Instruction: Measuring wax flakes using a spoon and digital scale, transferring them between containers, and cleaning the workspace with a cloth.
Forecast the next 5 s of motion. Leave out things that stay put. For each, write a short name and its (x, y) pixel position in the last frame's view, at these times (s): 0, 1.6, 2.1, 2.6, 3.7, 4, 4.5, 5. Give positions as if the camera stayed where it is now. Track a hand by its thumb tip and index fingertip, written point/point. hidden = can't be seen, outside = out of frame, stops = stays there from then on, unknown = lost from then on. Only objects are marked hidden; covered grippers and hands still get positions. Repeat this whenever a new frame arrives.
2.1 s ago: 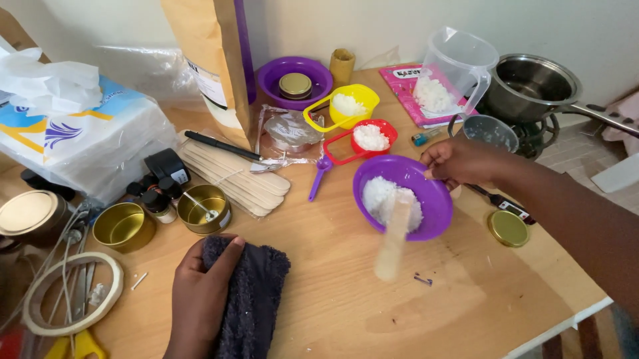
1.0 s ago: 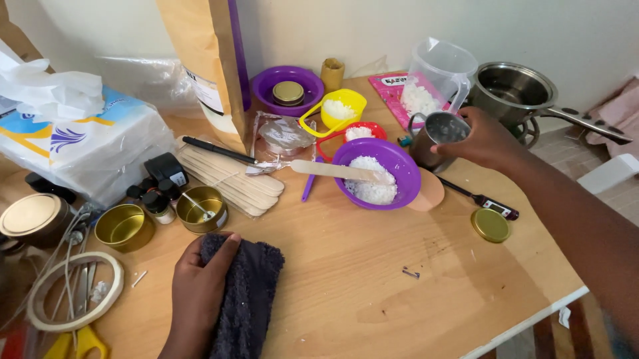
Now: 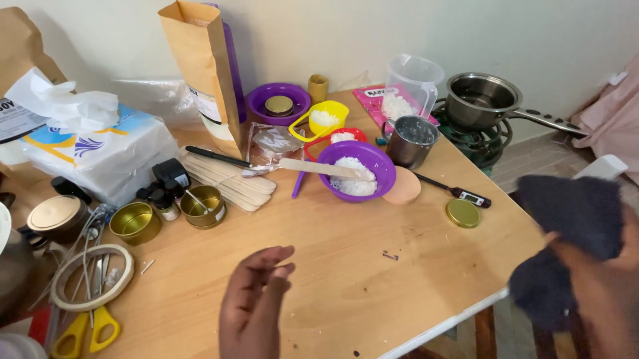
dark grey cloth: (566, 244) (520, 240) (507, 242) (487, 244) (446, 252) (433, 259) (412, 290) (331, 298)
right hand: (545, 236)/(590, 199) (507, 242)/(517, 221) (496, 249)/(502, 225) (477, 255)/(479, 227) (437, 266)/(442, 236) (423, 275)/(426, 240) (382, 288)/(384, 254) (300, 301)/(296, 268)

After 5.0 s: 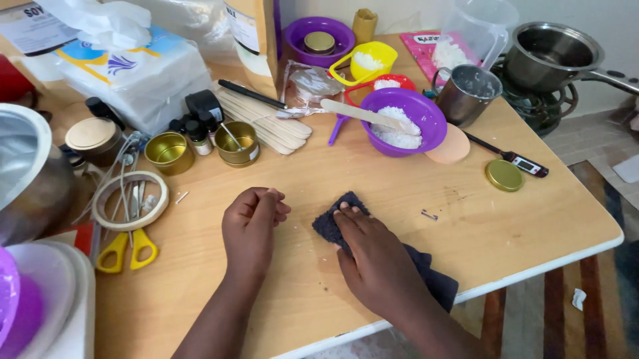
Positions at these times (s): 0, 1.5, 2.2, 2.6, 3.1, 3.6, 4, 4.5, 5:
dark grey cloth: (369, 247) (338, 217) (453, 262) (336, 277) (386, 244) (327, 209) (276, 252) (276, 255) (414, 176)
left hand: (273, 196)/(284, 202) (266, 193)/(276, 200) (257, 195)/(273, 202) (260, 192)/(275, 197) (189, 261)/(210, 263) (191, 276)/(210, 283) (184, 272)/(207, 278) (179, 285)/(204, 293) (173, 289)/(202, 298)
right hand: (337, 247)/(334, 214) (307, 200)/(291, 179) (444, 230)/(455, 211) (290, 246)/(299, 237) (378, 196)/(385, 175) (289, 200)/(285, 160) (234, 239)/(235, 203) (264, 197)/(276, 199) (473, 106)/(483, 86)

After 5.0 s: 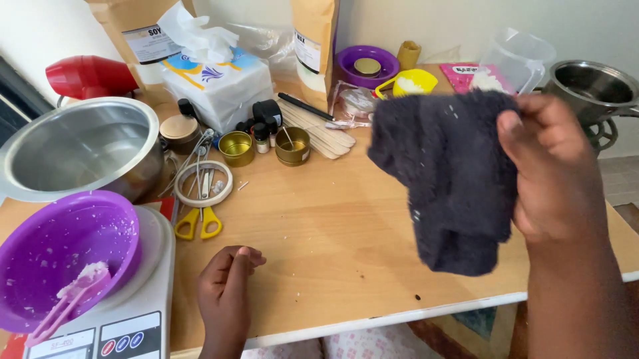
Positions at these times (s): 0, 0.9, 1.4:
dark grey cloth: (451, 175) (409, 216) (335, 208)
right hand: (505, 118)/(515, 104) (374, 215)/(397, 177) (310, 227)/(308, 183)

